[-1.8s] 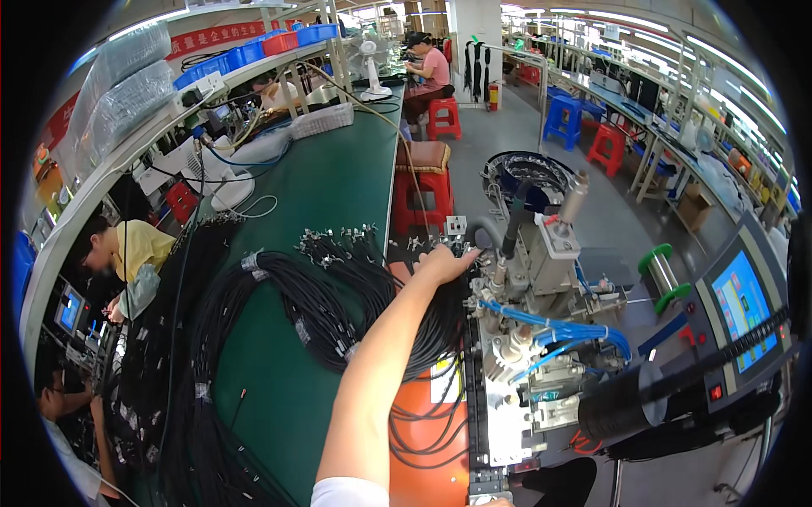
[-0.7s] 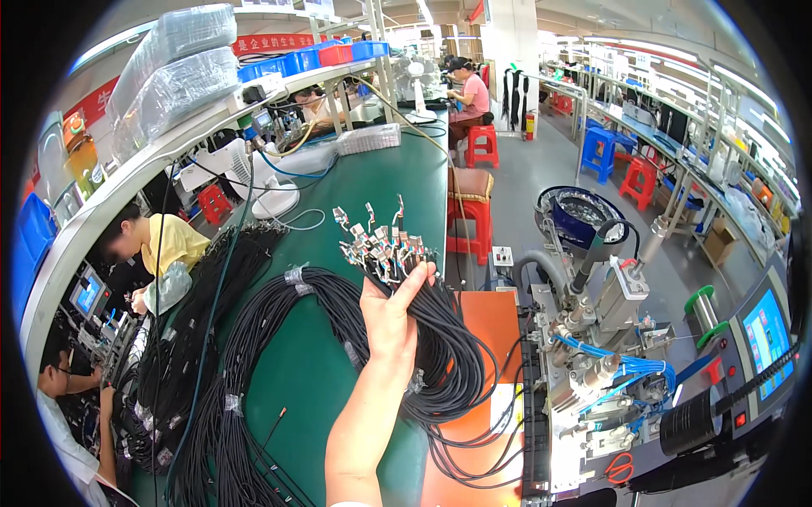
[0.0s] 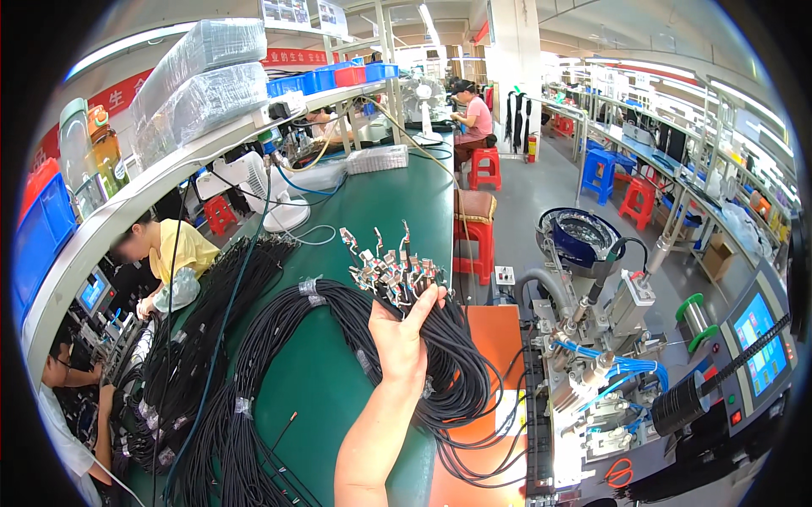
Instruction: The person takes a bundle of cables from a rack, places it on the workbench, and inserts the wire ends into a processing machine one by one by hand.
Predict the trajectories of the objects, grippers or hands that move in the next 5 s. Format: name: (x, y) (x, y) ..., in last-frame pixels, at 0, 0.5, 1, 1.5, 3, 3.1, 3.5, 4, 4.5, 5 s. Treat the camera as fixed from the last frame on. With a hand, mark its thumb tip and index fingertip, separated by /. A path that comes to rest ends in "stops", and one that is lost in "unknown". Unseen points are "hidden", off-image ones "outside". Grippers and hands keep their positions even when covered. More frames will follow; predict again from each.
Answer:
black cable bundle with metal connectors: (454, 361) (453, 362) (460, 374) (466, 381) (461, 357) stops
left hand: (434, 290)/(417, 276) (427, 293)/(413, 279) (445, 313)/(433, 293) (460, 321)/(447, 302) outside outside outside outside outside unknown

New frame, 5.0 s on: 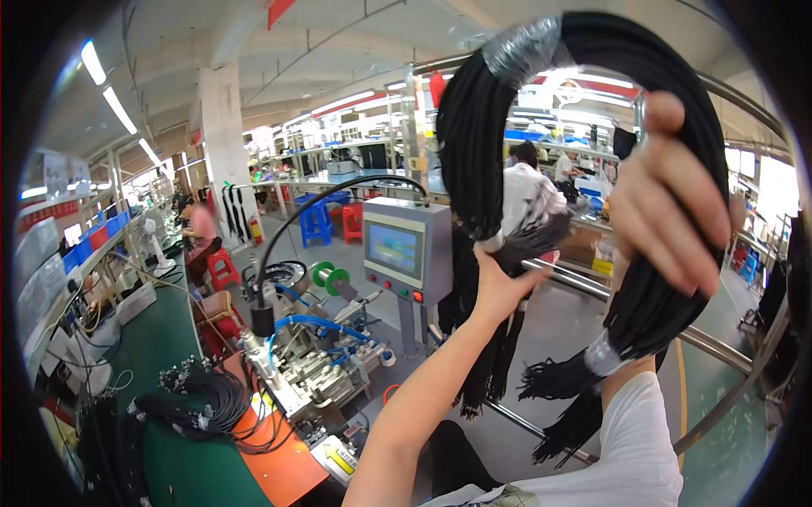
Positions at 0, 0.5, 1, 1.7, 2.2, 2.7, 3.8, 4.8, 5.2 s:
black cable bundle with stripped colored wire ends: (571, 44) (278, 132) (121, 335) (211, 421) (217, 430) (228, 433) (232, 430) (232, 425) (233, 433)
left hand: (545, 271)/(496, 230) (244, 295)/(248, 298) (114, 461)/(91, 438) (203, 388)/(181, 394) (191, 397)/(170, 388) (286, 470)/(275, 460) (340, 460)/(329, 440) (330, 456)/(325, 449) (336, 457)/(331, 436)
right hand: (732, 240)/(653, 101) (418, 90)/(363, 93) (123, 334)/(125, 346) (252, 472)/(276, 463) (257, 453)/(263, 458) (347, 456)/(334, 473) (339, 442)/(336, 440) (337, 438)/(328, 439) (346, 437)/(348, 434)

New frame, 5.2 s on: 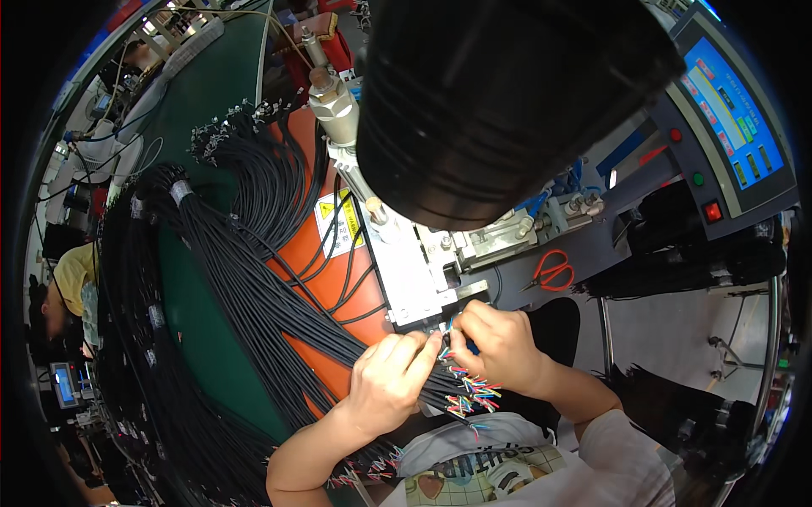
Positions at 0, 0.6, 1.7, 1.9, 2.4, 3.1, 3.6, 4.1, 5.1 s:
left hand: (428, 371)/(437, 338) (427, 381)/(447, 332) (395, 366)/(397, 335) (416, 369)/(411, 345) (432, 374)/(430, 349) (431, 393)/(428, 366) (409, 382)/(420, 366) (432, 383)/(444, 340) (431, 363)/(439, 331)
right hand: (457, 333)/(462, 332) (455, 330)/(457, 324) (454, 328)/(460, 319) (432, 364)/(427, 343) (442, 354)/(432, 336) (448, 364)/(433, 356) (442, 356)/(438, 348) (455, 332)/(463, 325) (458, 332)/(456, 324)

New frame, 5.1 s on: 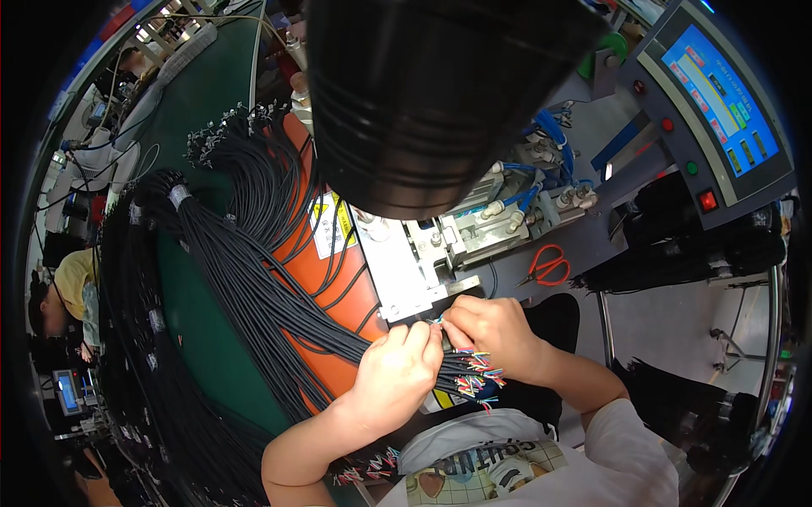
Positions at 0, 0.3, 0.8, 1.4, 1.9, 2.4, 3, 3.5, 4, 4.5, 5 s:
left hand: (426, 360)/(434, 328) (426, 358)/(433, 329) (388, 357)/(391, 333) (429, 366)/(419, 349) (423, 366)/(417, 349) (430, 375)/(420, 352) (431, 372)/(422, 358) (425, 370)/(426, 338) (420, 380)/(440, 328) (424, 362)/(434, 329) (411, 366)/(426, 332)
right hand: (453, 329)/(451, 320) (448, 326)/(450, 316) (454, 351)/(443, 332) (446, 327)/(437, 330) (456, 341)/(439, 327) (448, 345)/(440, 338) (442, 344)/(442, 343) (448, 338)/(451, 333) (449, 331)/(449, 321) (449, 333)/(450, 321) (443, 326)/(447, 322)

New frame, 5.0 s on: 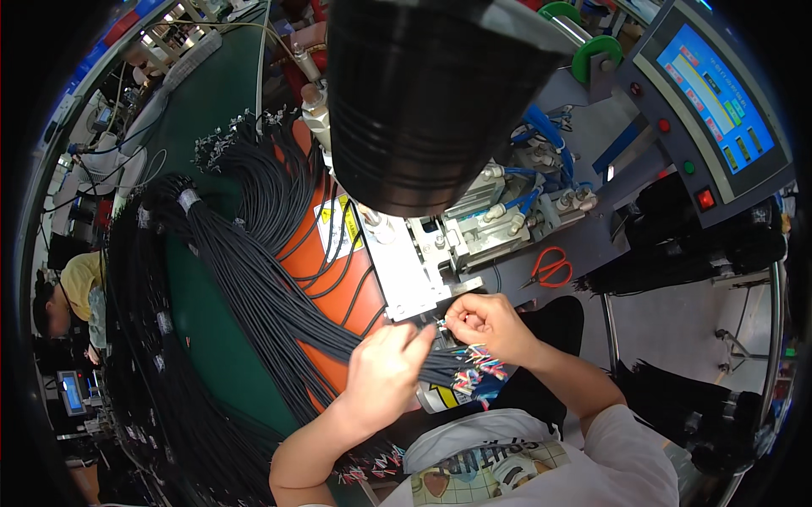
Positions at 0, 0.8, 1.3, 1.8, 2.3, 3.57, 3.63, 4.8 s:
left hand: (417, 366)/(431, 332) (435, 377)/(422, 352) (428, 377)/(427, 349) (433, 373)/(424, 352) (440, 377)/(428, 357) (432, 362)/(440, 329) (431, 361)/(440, 330) (430, 383)/(415, 350)
right hand: (448, 327)/(452, 323) (453, 337)/(441, 321) (446, 345)/(436, 336) (444, 352)/(433, 332) (449, 345)/(446, 337) (457, 325)/(456, 316) (455, 324)/(455, 314) (454, 347)/(435, 323)

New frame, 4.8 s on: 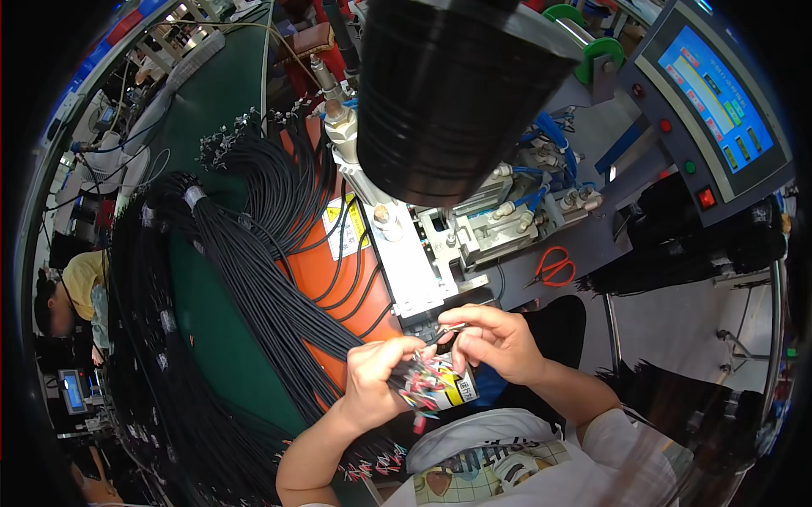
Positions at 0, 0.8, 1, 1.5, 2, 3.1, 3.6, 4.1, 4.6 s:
left hand: (437, 381)/(422, 348) (440, 383)/(446, 335) (449, 376)/(434, 350) (448, 381)/(435, 362) (436, 377)/(450, 333) (438, 362)/(446, 327) (422, 362)/(435, 331) (428, 373)/(415, 332) (422, 373)/(416, 349)
right hand: (460, 345)/(442, 321) (445, 351)/(452, 340) (440, 345)/(437, 328) (458, 350)/(443, 340) (459, 332)/(467, 328) (456, 320)/(459, 315) (454, 320)/(460, 319) (434, 373)/(421, 355) (446, 343)/(439, 335)

